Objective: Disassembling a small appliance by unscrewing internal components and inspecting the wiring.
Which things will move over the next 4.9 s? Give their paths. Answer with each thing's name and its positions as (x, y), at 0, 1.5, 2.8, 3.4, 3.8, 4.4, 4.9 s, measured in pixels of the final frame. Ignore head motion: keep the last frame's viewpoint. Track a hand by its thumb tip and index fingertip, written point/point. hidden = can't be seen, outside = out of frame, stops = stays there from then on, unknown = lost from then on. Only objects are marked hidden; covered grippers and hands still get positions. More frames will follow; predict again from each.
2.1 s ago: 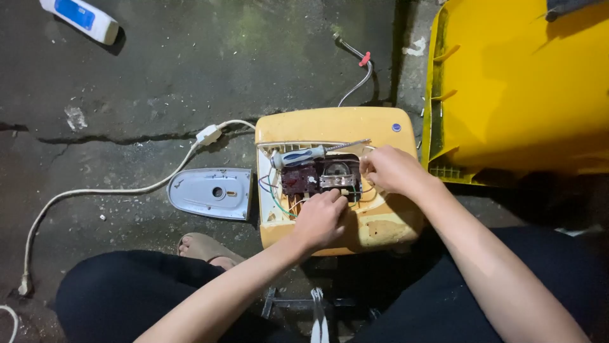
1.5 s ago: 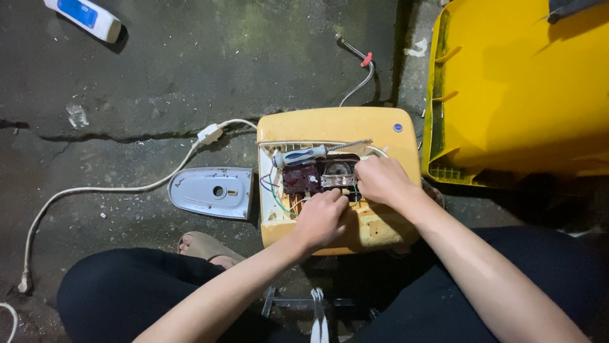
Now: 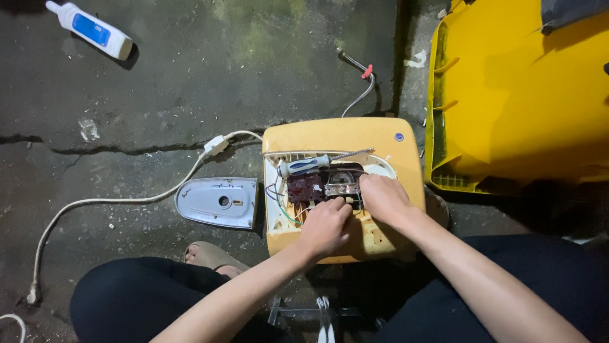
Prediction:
right hand: (368, 188)/(369, 192) (365, 187)/(365, 178) (365, 189)/(361, 183) (369, 189)/(359, 186) (366, 190)/(357, 187) (363, 190)/(356, 186) (361, 187)/(352, 184)

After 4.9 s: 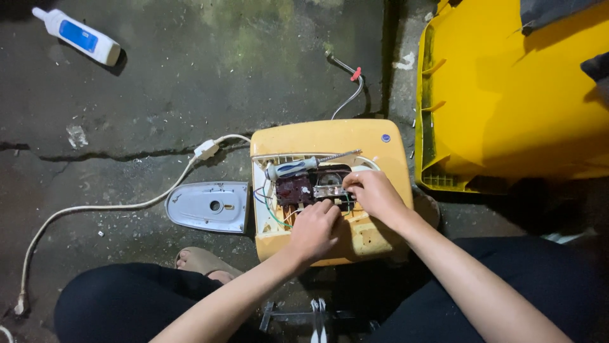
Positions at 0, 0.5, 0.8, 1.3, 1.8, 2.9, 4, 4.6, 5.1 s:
screwdriver with grey and dark blue handle: (309, 163) (309, 163) (308, 163) (297, 160) (296, 184) (325, 183) (354, 170) (358, 170) (351, 158)
left hand: (337, 224)/(335, 219) (337, 219)/(336, 208) (293, 181)/(289, 159) (278, 176)/(275, 161) (274, 196)/(274, 175) (316, 189)/(327, 168) (365, 175)/(370, 146) (363, 174)/(375, 151) (358, 166)/(373, 141)

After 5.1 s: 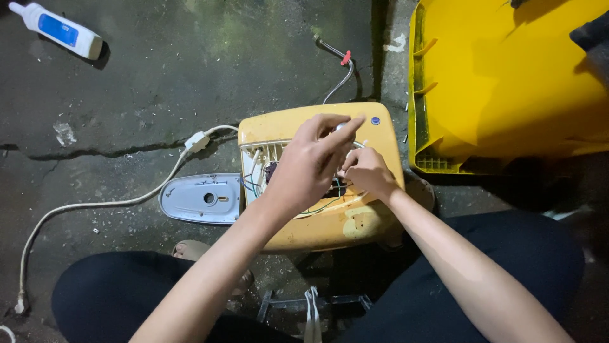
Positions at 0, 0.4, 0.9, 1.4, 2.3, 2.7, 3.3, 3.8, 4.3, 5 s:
screwdriver with grey and dark blue handle: (341, 138) (348, 143) (355, 153) (343, 142) (346, 152) stops
left hand: (348, 146)/(362, 119) (350, 149)/(358, 120) (363, 155)/(376, 136) (347, 153)/(369, 124) (359, 163)/(360, 139) (361, 162)/(358, 138) (350, 161)/(337, 130) (350, 165)/(336, 140) (348, 170)/(347, 143) (351, 166)/(342, 135)
right hand: (346, 176)/(340, 172) (348, 175)/(342, 171) (347, 175)/(342, 170) (346, 175)/(341, 173) (339, 174)/(340, 167) (336, 166)/(349, 153) (348, 160)/(338, 121) (344, 162)/(341, 133) (337, 157)/(351, 138) (340, 163)/(333, 134)

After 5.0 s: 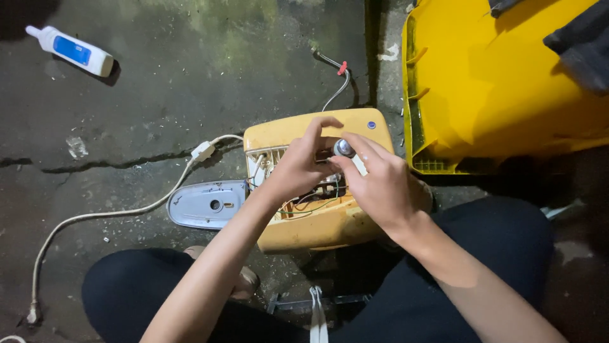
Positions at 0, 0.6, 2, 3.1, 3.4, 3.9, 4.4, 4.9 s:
screwdriver with grey and dark blue handle: (341, 152) (344, 158) (323, 157) (308, 159) (301, 155) (288, 155) (231, 170) (180, 182)
left hand: (347, 167)/(338, 139) (344, 177)/(341, 158) (335, 177)/(327, 163) (328, 173)/(319, 153) (327, 165)/(313, 151) (291, 138)/(280, 145) (208, 162)/(209, 161) (157, 190)/(163, 190)
right hand: (337, 164)/(329, 137) (343, 170)/(339, 145) (336, 166)/(329, 129) (334, 182)/(333, 177) (335, 177)/(334, 174) (333, 166)/(335, 165) (289, 168)/(286, 158) (202, 145)/(203, 145)

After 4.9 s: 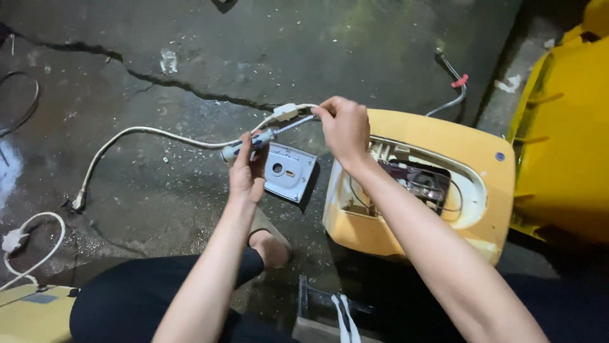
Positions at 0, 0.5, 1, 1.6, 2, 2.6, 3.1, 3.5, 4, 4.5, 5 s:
screwdriver with grey and dark blue handle: (267, 137) (268, 155) (270, 177) stops
small silver metal part: hidden hidden (354, 135) (390, 203) hidden hidden hidden hidden hidden hidden hidden
left hand: (249, 139)/(249, 139) (246, 145)/(259, 160) (255, 165)/(252, 181) (291, 170)/(289, 166) (376, 241)/(384, 230) (362, 243)/(374, 228) (363, 242)/(369, 227) (369, 248)/(375, 228) (369, 247)/(372, 236) (368, 251)/(367, 242) (261, 191)/(264, 186)
right hand: (316, 111)/(316, 112) (309, 138)/(311, 133) (359, 127)/(359, 130) (403, 203)/(391, 203) (381, 231)/(365, 235) (381, 235)/(370, 238) (382, 239)/(370, 239) (380, 240)/(366, 239) (380, 245)/(373, 244) (378, 243)/(368, 233) (366, 242)/(355, 238)

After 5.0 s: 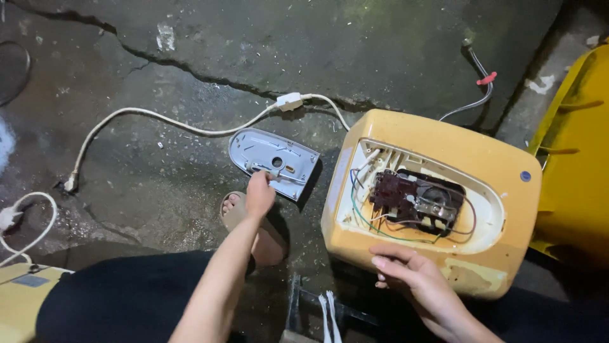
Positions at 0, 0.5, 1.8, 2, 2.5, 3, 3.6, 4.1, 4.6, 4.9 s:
screwdriver with grey and dark blue handle: (274, 177) (269, 173) (226, 175) stops
small silver metal part: hidden hidden (383, 262) (382, 260) (383, 260) (375, 260) (363, 259) hidden hidden hidden
left hand: (267, 186)/(270, 181) (274, 179)/(275, 170) (223, 180)/(221, 176) (223, 180)/(222, 175) (251, 154)/(249, 150) (297, 249)/(287, 243) (352, 245)/(352, 244) (279, 174)/(279, 175) (352, 158)/(352, 157) (362, 163)/(359, 163)
right hand: (381, 263)/(368, 254) (388, 258)/(376, 252) (392, 264)/(381, 261) (392, 263)/(380, 261) (394, 261)/(382, 261) (386, 259)/(376, 260) (377, 261)/(362, 265) (379, 240)/(362, 247) (386, 235)/(371, 239) (398, 235)/(381, 234)

